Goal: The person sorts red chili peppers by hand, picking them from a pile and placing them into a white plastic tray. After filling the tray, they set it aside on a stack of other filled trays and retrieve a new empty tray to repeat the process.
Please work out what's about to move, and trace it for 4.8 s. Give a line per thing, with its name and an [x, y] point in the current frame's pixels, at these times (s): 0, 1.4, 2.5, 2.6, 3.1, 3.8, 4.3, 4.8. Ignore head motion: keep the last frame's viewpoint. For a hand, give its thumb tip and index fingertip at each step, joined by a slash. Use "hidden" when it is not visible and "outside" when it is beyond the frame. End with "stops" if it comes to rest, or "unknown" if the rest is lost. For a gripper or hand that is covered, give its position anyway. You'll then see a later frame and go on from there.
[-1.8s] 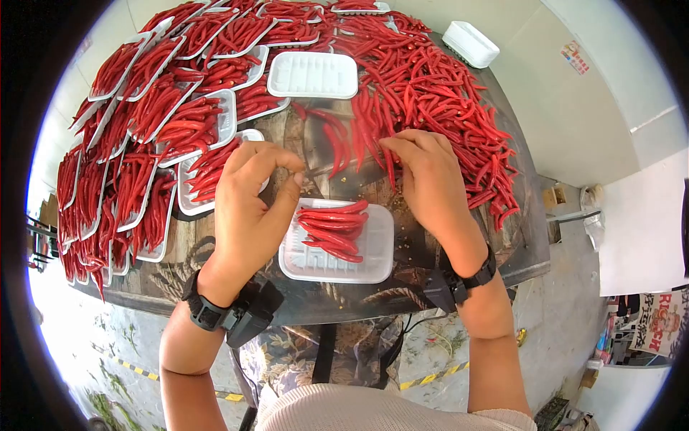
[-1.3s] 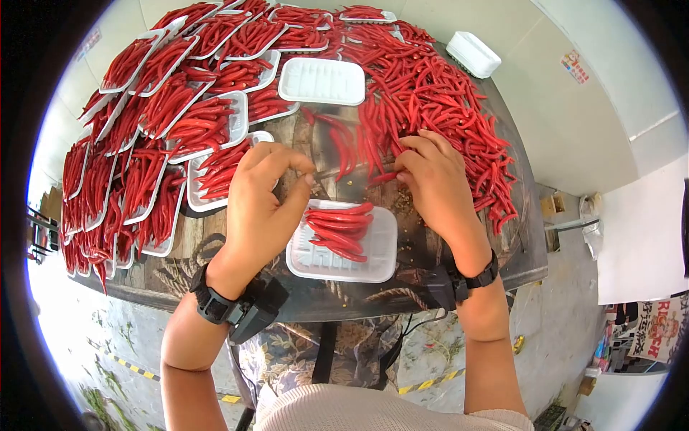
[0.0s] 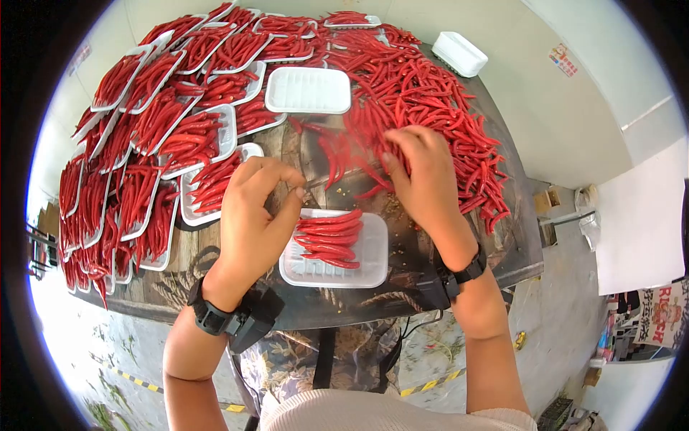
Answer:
right hand: [384, 163]/[389, 141] [406, 136]/[411, 116] [381, 176]/[379, 155] [380, 183]/[374, 163] [394, 160]/[395, 148] [351, 185]/[349, 173] [349, 197]/[359, 186] [343, 225]/[346, 214]

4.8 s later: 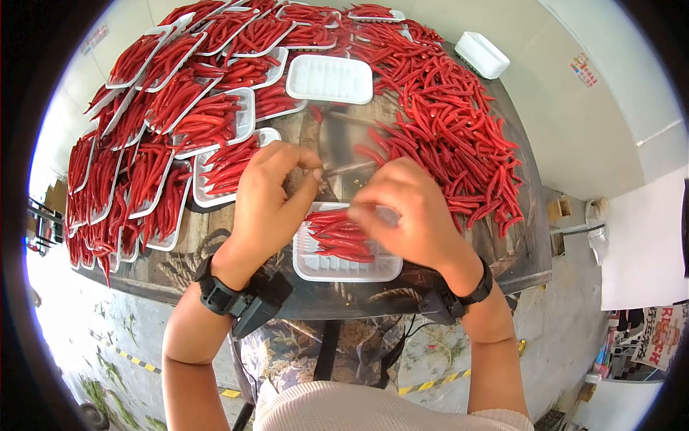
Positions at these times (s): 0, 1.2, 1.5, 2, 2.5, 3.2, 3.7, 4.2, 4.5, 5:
long red chili pepper: hidden [350, 231] [348, 254] [352, 267] stops
red chili pepper: hidden [372, 179] [372, 179] [378, 187] [332, 253] hidden hidden hidden hidden hidden
red chili pepper: hidden hidden hidden hidden hidden hidden hidden hidden [387, 195] [401, 190]
right hand: [359, 216]/[364, 205] [366, 232]/[359, 215] [363, 257]/[365, 248] [391, 191]/[400, 185] [346, 253]/[356, 239] [408, 187]/[397, 177] [352, 249]/[353, 238] [389, 202]/[381, 190] [397, 200]/[381, 185] [412, 169]/[412, 148]

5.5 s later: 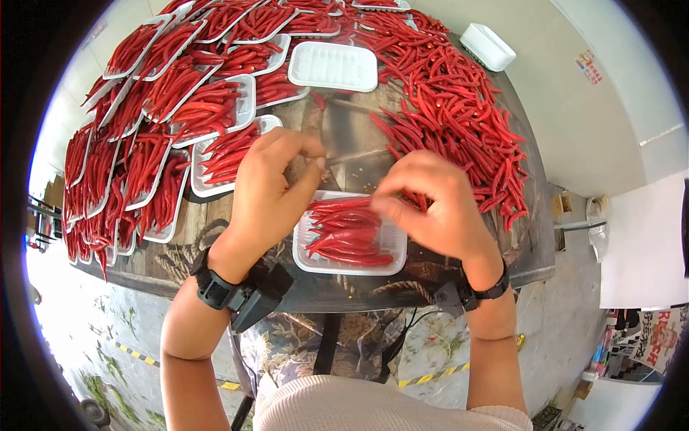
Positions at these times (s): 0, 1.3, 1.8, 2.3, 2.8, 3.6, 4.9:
white plastic tray of chilies: [350, 234] [350, 234] [350, 234] [350, 234] [357, 234] [361, 232] [358, 218]
red chili pepper: hidden hidden hidden hidden [403, 149] [389, 177] hidden
left hand: [315, 164]/[316, 153] [316, 166]/[316, 155] [315, 164]/[314, 155] [316, 166]/[316, 155] [347, 283]/[385, 185] [343, 283]/[365, 152] [346, 265]/[364, 145]
right hand: [381, 208]/[386, 196] [416, 198]/[412, 184] [416, 173]/[417, 160] [388, 183]/[388, 172] [413, 170]/[423, 167] [404, 183]/[407, 175] [381, 226]/[386, 214]

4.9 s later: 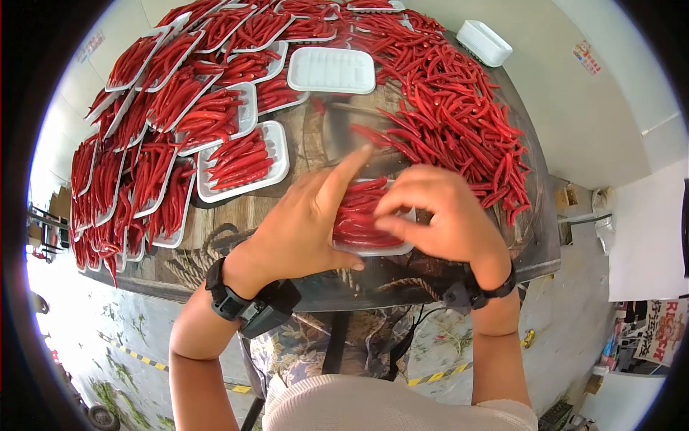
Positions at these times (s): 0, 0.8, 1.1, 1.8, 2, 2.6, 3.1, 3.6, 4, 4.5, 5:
red chili pepper: hidden hidden hidden hidden hidden hidden [419, 178] [428, 151] [355, 191] [357, 188] hidden
red chili pepper: hidden hidden hidden hidden hidden hidden hidden hidden hidden [399, 154] [343, 212]
left hand: [351, 264]/[362, 146] [354, 207]/[338, 129] [325, 168]/[314, 124] [328, 168]/[315, 131] [325, 167]/[317, 131] [325, 168]/[318, 131] [327, 168]/[319, 133] [325, 168]/[317, 132] [324, 165]/[313, 129] [323, 163]/[315, 131] [319, 161]/[307, 125]
right hand: [383, 224]/[387, 212] [413, 167]/[417, 154] [397, 151]/[388, 134] [410, 144]/[416, 123] [391, 171]/[390, 150] [411, 163]/[417, 150] [422, 184]/[417, 172] [452, 135]/[454, 129] [382, 175]/[382, 163] [413, 166]/[420, 154] [379, 184]/[378, 172]

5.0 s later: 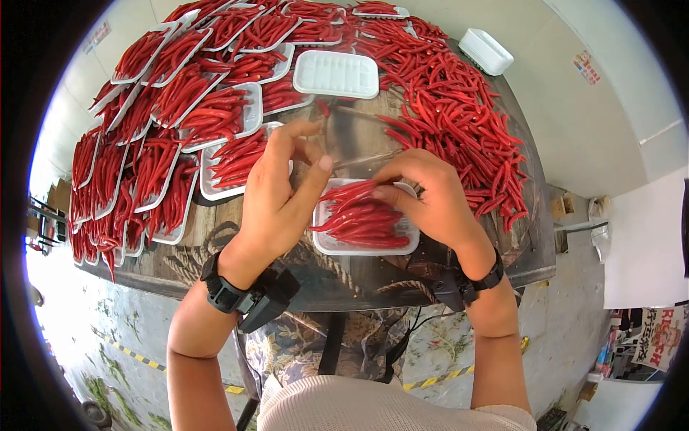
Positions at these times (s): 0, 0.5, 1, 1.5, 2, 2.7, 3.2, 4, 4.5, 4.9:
red chili pepper: [344, 213] [344, 218] [361, 204] hidden hidden hidden hidden hidden hidden hidden
red chili pepper: hidden hidden [414, 151] [402, 151] [407, 178] hidden hidden hidden hidden hidden
red chili pepper: hidden hidden hidden hidden hidden hidden hidden hidden [430, 120] [350, 193]
left hand: [324, 163]/[314, 127] [330, 228]/[325, 210] [332, 220]/[334, 201] [361, 212]/[356, 199] [340, 180]/[338, 166] [330, 175]/[328, 165] [337, 182]/[332, 172] [328, 170]/[325, 165] [327, 168]/[322, 165] [321, 162]/[317, 157]
right hand: [380, 188]/[380, 176] [420, 171]/[432, 164] [423, 170]/[432, 164] [419, 167]/[426, 161] [415, 161]/[418, 151] [411, 164]/[416, 149] [416, 167]/[421, 156] [433, 151]/[442, 147] [439, 146]/[445, 134] [380, 210]/[375, 197]

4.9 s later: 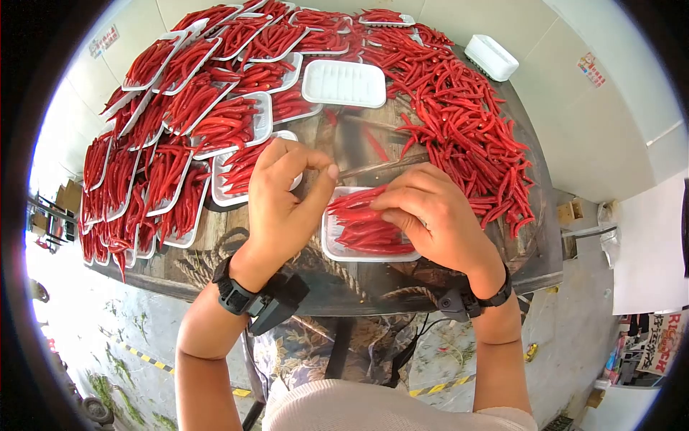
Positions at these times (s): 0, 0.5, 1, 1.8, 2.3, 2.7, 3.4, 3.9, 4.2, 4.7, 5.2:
white plastic tray of chilies: [371, 224] [371, 224] [381, 221] [376, 223] [223, 154] [152, 161] [152, 167] stops
left hand: [329, 170]/[325, 166] [341, 181]/[327, 153] [375, 277]/[397, 172] [364, 267]/[392, 168] [223, 219]/[209, 102] [151, 205]/[141, 123] [140, 200]/[129, 157] [132, 180]/[124, 167] [140, 168]/[131, 154] [283, 132]/[283, 116] [328, 97]/[328, 88]
right hand: [386, 217]/[381, 205] [411, 183]/[416, 173] [440, 152]/[443, 151] [436, 151]/[441, 152] [429, 155]/[435, 154] [427, 157]/[431, 159] stops

